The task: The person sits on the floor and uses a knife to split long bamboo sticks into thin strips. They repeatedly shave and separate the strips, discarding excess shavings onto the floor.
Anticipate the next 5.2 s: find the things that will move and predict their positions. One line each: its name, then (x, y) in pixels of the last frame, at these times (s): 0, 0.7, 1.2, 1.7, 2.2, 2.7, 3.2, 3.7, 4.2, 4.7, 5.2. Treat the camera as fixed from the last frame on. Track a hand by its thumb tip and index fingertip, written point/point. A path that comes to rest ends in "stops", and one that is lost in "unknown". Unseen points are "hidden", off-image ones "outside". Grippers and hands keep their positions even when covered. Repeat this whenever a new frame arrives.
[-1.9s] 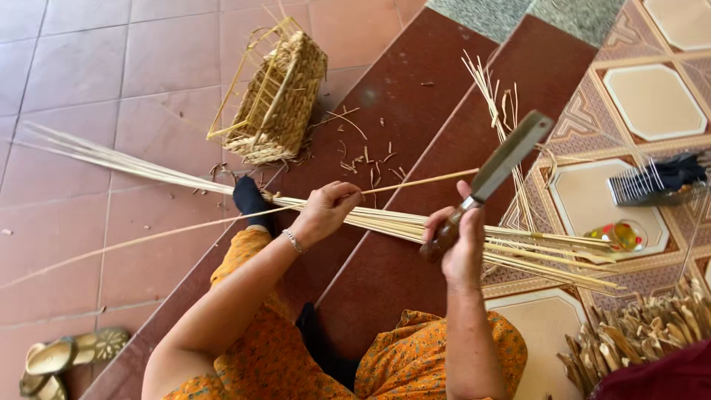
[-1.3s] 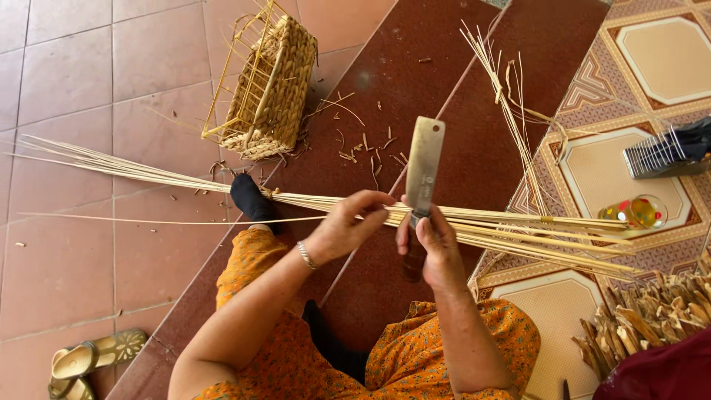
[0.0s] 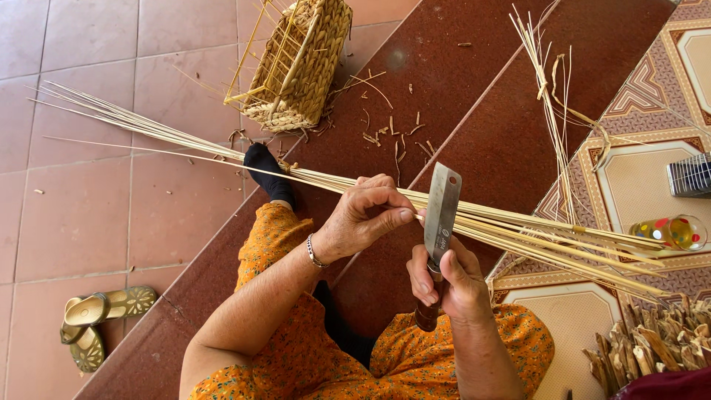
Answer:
cleaver knife with wooden handle: (438, 239) (439, 243) (435, 240) (432, 234) (451, 238) (433, 236) (432, 238) (437, 225) (463, 225) (496, 226) (557, 230)
long thin bamboo strip: (244, 167) (247, 167) (245, 167) (242, 165) (242, 191) (253, 203) (267, 194) (275, 190) (300, 209) (332, 201) (373, 177)
left hand: (411, 217)/(407, 213) (414, 221)/(408, 217) (413, 224)/(405, 220) (414, 227)/(407, 223) (407, 222)/(404, 220) (410, 225)/(406, 220) (405, 224)/(401, 222) (419, 215)/(422, 186) (459, 215)/(452, 204) (363, 187)/(363, 191) (16, 78)/(55, 91)
right hand: (454, 252)/(418, 214) (453, 260)/(420, 221) (446, 258)/(418, 220) (450, 247)/(417, 219) (470, 248)/(412, 222) (453, 240)/(410, 220) (453, 244)/(409, 219) (460, 229)/(426, 216) (488, 218)/(448, 223) (521, 218)/(477, 204) (580, 222)/(548, 207)

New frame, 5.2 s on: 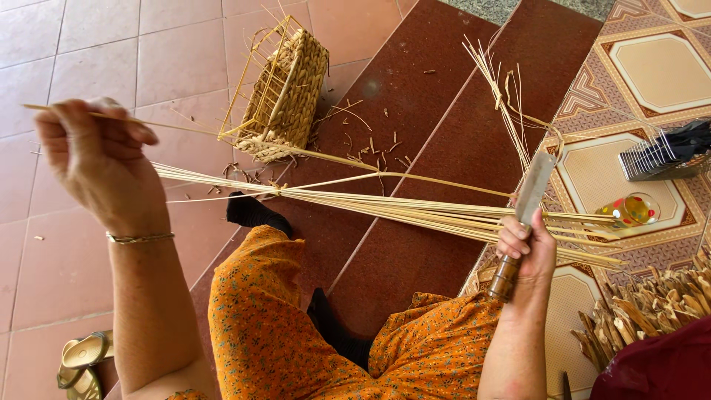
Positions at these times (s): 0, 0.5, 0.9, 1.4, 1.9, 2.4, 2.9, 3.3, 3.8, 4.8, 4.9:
cleaver knife with wooden handle: (524, 218) (474, 212) (440, 235) (454, 215) (502, 211) (562, 210) (412, 213) (446, 216) (434, 232) (421, 217) (428, 214)
long thin bamboo strip: (355, 176) (408, 199) (481, 207) (426, 193) (388, 167) (365, 172) (423, 202) (439, 191) (408, 215) (407, 211) (405, 208)
left hand: (65, 103)/(93, 113) (365, 75)/(372, 77) (519, 195)/(500, 97) (428, 168)/(425, 174) (182, 72)/(215, 89) (56, 24)/(104, 32) (365, 42)/(402, 52) (403, 187)/(403, 184) (384, 217)/(390, 190) (423, 243)/(443, 226) (424, 235)/(429, 224)
right hand: (542, 208)/(514, 198) (494, 210)/(458, 188) (462, 214)/(435, 212) (473, 202)/(438, 200) (521, 200)/(489, 194) (589, 202)/(553, 182) (432, 203)/(401, 192) (470, 207)/(429, 191) (458, 235)/(416, 216) (440, 218)/(419, 238) (449, 215)/(417, 215)

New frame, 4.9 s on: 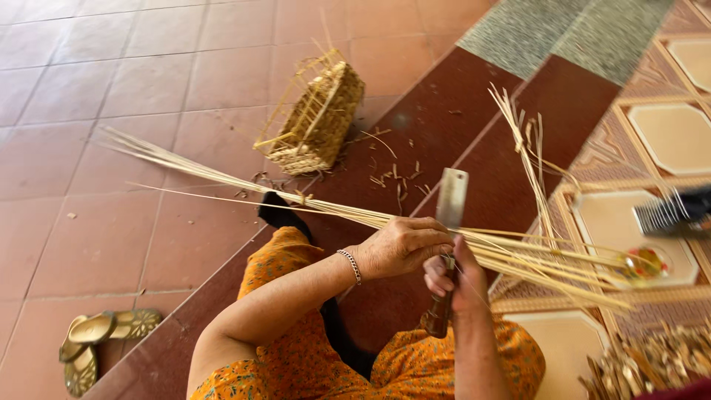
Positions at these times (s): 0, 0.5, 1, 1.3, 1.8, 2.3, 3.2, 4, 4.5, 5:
cleaver knife with wooden handle: (447, 239) (505, 233) (480, 217) (424, 225) (468, 264) (525, 303) (619, 312) outside (586, 367) (510, 236)
long thin bamboo strip: (428, 229) (419, 200) (408, 198) (395, 217) (368, 206) (336, 199) (311, 191) (258, 160) (339, 151) (431, 199)
left hand: (445, 253)/(450, 243) (335, 246)/(329, 247) (284, 319)/(294, 291) (371, 240)/(373, 206) (349, 216)/(354, 209) (315, 215)/(320, 211) (290, 214)/(297, 212) (239, 186)/(245, 186) (330, 163)/(334, 159) (414, 204)/(414, 201)
right hand: (467, 242)/(436, 240) (522, 225)/(497, 220) (499, 220)/(471, 210) (444, 228)/(407, 218) (481, 273)/(456, 239) (539, 287)/(551, 272) (602, 327)/(629, 315) outside/(656, 382) (589, 393)/(615, 364) (534, 235)/(487, 203)

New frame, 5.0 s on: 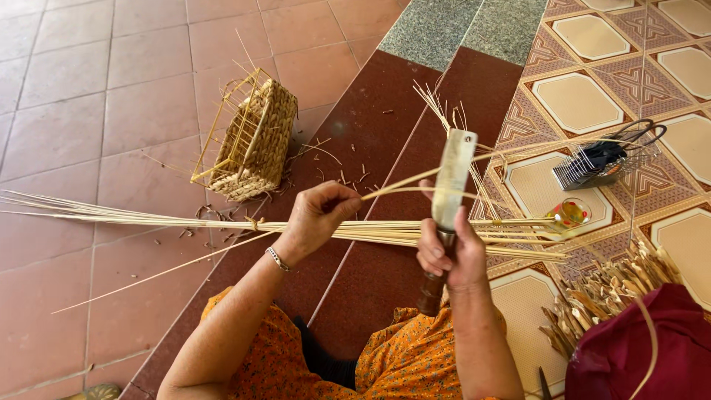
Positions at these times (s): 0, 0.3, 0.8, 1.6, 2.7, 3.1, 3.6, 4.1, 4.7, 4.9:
cleaver knife with wooden handle: (447, 213) (400, 248) (447, 232) (513, 210) (403, 164) (313, 218) (339, 219) (344, 222) (324, 231) (330, 277)
long thin bamboo strip: (372, 194) (377, 237) (255, 268) (348, 223) (306, 184) (294, 211) (294, 234) (290, 241) (317, 222) (316, 279)
left hand: (358, 203)/(358, 200) (366, 243)/(361, 238) (320, 372)/(325, 361) (340, 223)/(328, 223) (300, 190)/(302, 191) (287, 216)/(284, 220) (292, 231)/(296, 229) (291, 236)/(293, 235) (310, 228)/(310, 223) (305, 285)/(301, 273)
right hand: (465, 207)/(421, 188) (419, 252)/(379, 238) outside (532, 212)/(498, 195) (419, 163)/(377, 154) (315, 205)/(303, 213) (336, 199)/(321, 207) (336, 197)/(323, 205) (335, 223)/(304, 223) (360, 276)/(337, 257)

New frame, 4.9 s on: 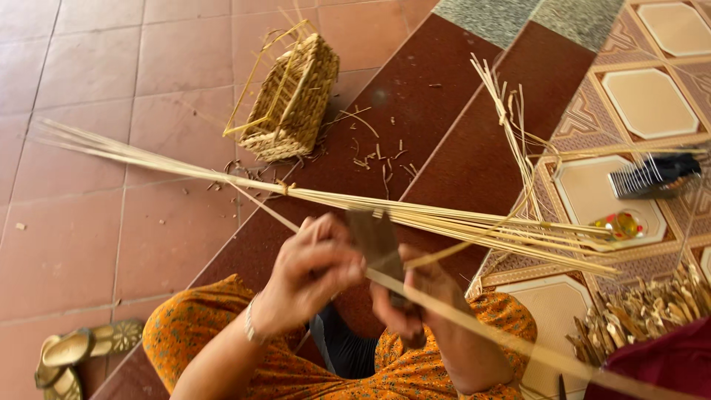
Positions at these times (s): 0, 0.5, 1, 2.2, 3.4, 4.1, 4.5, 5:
cleaver knife with wooden handle: (387, 272) (420, 255) (455, 237) (444, 164) (342, 234) (367, 223) (365, 221) (364, 217)
long thin bamboo strip: (372, 273) (250, 306) (365, 275) (315, 196) (337, 225) (321, 234) (318, 233) (302, 225)
left hand: (360, 277)/(357, 264) (320, 376)/(310, 366) (326, 270)/(326, 261) (303, 202)/(307, 201) (328, 225)/(326, 227) (322, 235)/(322, 231) (316, 235)/(318, 231) (306, 226)/(304, 212)
right hand: (419, 277)/(397, 253) outside (480, 240)/(422, 231) (459, 145)/(431, 144) (350, 228)/(333, 233) (368, 202)/(349, 206) (361, 196)/(348, 203) (361, 195)/(351, 204)

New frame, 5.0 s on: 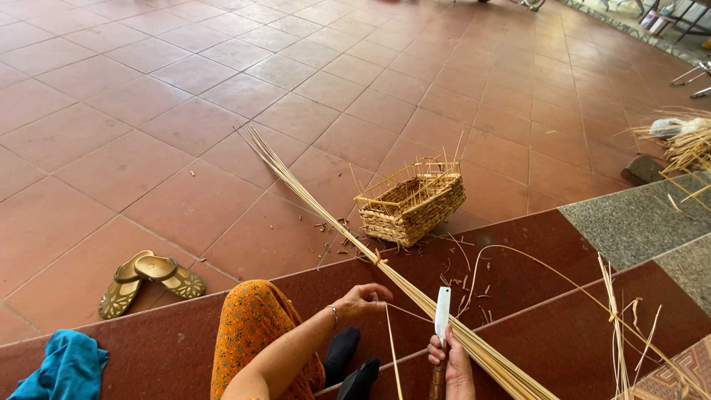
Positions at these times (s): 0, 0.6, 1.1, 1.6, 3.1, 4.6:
cleaver knife with wooden handle: (440, 336) (457, 338) (420, 352) (502, 387) outside (545, 357)
long thin bamboo strip: (388, 304) (309, 217) (368, 269) (386, 311) (439, 297) (473, 307)
left hand: (395, 307)/(398, 295) (315, 227)/(320, 237) (295, 255)/(297, 253) (266, 210)/(276, 198) (395, 266)/(391, 270) (463, 314)/(472, 304)
right hand: (449, 315)/(433, 317) (467, 318)/(453, 321) (426, 364)/(424, 348) (517, 398)/(487, 369) outside/(508, 377) (558, 365)/(535, 331)

